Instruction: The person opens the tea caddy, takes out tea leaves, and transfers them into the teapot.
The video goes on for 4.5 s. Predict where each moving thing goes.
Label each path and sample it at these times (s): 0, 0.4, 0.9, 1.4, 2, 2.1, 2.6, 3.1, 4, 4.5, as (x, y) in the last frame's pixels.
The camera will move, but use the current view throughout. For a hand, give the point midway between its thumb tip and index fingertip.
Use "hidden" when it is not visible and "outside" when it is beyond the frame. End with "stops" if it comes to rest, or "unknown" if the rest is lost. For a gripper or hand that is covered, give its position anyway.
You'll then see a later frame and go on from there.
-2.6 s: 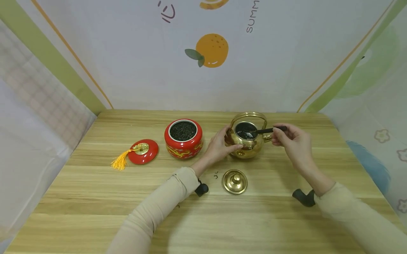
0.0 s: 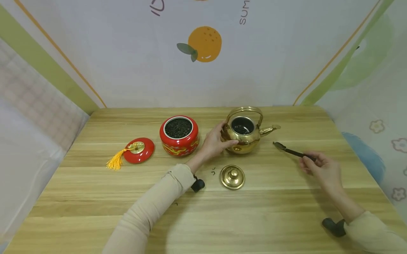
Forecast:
dark wooden tea scoop: (294, 152) (287, 157) (285, 158) stops
gold teapot lid: (232, 177) (232, 177) (232, 177) (232, 177) (232, 177) (232, 176) (231, 177) (244, 155) (241, 126) (241, 124)
right hand: (299, 157) (295, 170) (293, 173) (289, 167) (234, 174) (231, 176) (229, 177) (244, 154) (243, 121) (243, 120)

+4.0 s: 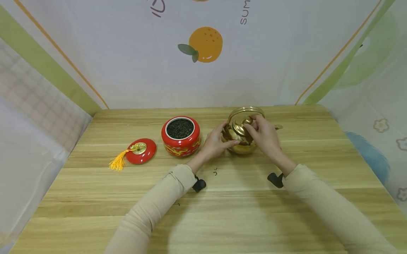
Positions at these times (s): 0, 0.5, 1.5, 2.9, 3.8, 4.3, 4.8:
right hand: (245, 121) (244, 120) (242, 121) (211, 135) (190, 131) stops

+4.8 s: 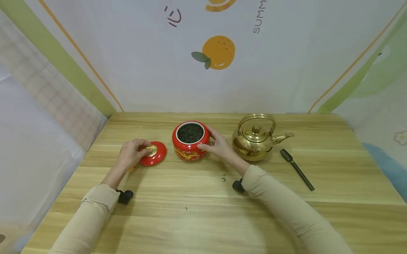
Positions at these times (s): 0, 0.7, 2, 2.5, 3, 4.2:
red caddy lid with yellow tassel: (152, 153) (151, 147) (187, 130) (190, 131) stops
left hand: (147, 150) (145, 144) (182, 124) (186, 125) stops

